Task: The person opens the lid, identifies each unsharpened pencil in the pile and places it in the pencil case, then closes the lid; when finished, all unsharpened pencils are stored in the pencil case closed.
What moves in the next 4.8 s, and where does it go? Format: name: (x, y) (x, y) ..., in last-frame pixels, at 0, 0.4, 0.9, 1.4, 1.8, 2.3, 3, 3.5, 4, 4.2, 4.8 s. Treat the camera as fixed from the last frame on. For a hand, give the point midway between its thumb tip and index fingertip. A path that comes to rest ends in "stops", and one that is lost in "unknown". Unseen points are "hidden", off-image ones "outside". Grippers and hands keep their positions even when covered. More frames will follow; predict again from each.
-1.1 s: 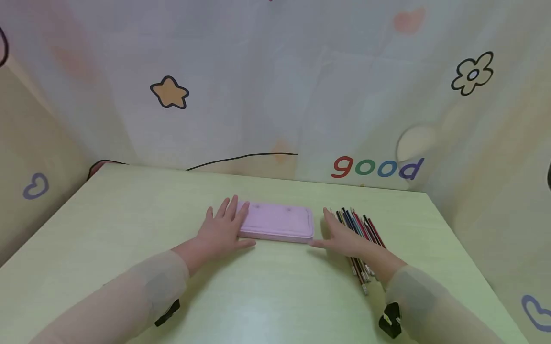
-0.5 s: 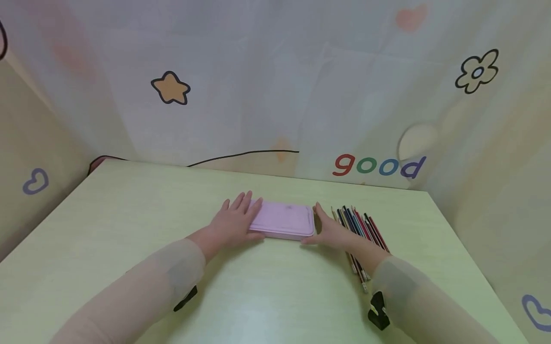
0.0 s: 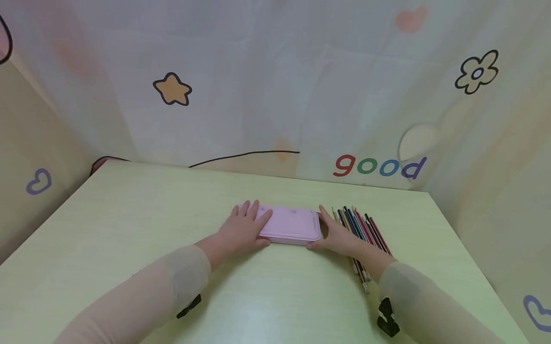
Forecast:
left hand: (274, 223) (278, 226) (279, 226) (279, 226) (268, 225) (253, 202) (240, 185) (241, 184) (247, 187) (251, 190) (259, 215)

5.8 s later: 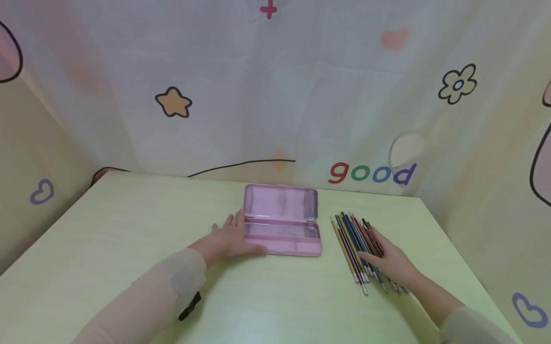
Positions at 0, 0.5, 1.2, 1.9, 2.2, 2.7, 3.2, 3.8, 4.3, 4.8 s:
red patterned pencil: hidden (385, 253) (385, 253) (389, 251) (395, 247) (379, 232) (341, 227) (305, 227) (288, 227) (284, 229)
right hand: (362, 234) (385, 248) (402, 276) (407, 275) (418, 264) (407, 248) (375, 233) (340, 224) (323, 223) (317, 228)

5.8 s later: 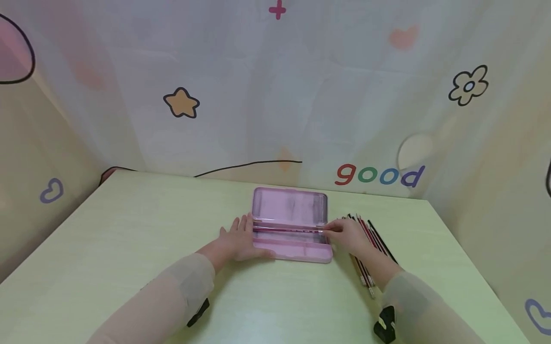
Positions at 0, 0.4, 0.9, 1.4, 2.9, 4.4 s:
black pencil: (387, 248) (387, 248) (387, 248) (387, 248) (391, 254) (375, 224)
right hand: (323, 228) (331, 226) (352, 225) (379, 233) (405, 273) (402, 238)

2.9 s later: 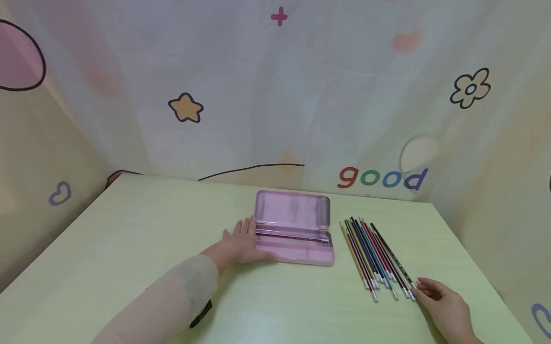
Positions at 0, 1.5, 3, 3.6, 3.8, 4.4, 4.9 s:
black pencil: (393, 256) (377, 226) (296, 228) (291, 228) (290, 229) (290, 231) (292, 234)
right hand: (409, 276) (405, 241) (336, 225) (325, 224) (324, 225) (324, 227) (327, 223)

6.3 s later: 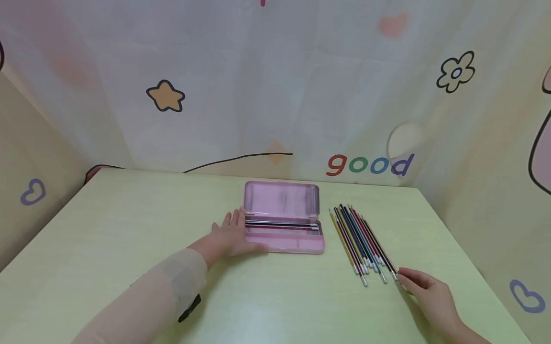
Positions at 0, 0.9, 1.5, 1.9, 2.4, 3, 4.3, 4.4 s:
teal pencil: (370, 251) (370, 251) (370, 251) (372, 243) (378, 226) (344, 219) (288, 227) (287, 227)
right hand: (392, 265) (382, 269) (378, 270) (384, 262) (398, 239) (376, 226) (327, 219) (324, 219)

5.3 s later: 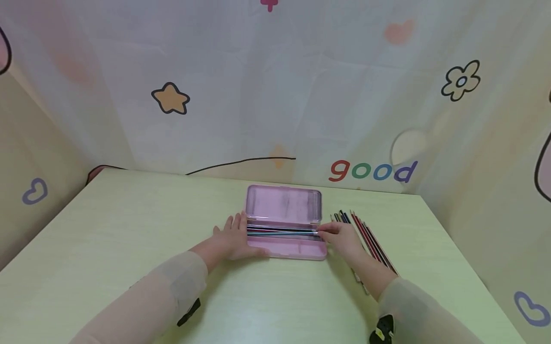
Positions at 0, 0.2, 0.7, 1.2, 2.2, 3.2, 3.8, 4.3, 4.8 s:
dark blue striped pencil: (363, 244) (363, 244) (363, 244) (363, 244) (362, 242) (364, 223) (333, 223) (305, 231) (285, 229)
right hand: (318, 228) (318, 227) (330, 226) (361, 240) (371, 265) (385, 245) (364, 236) (340, 232) (321, 229)

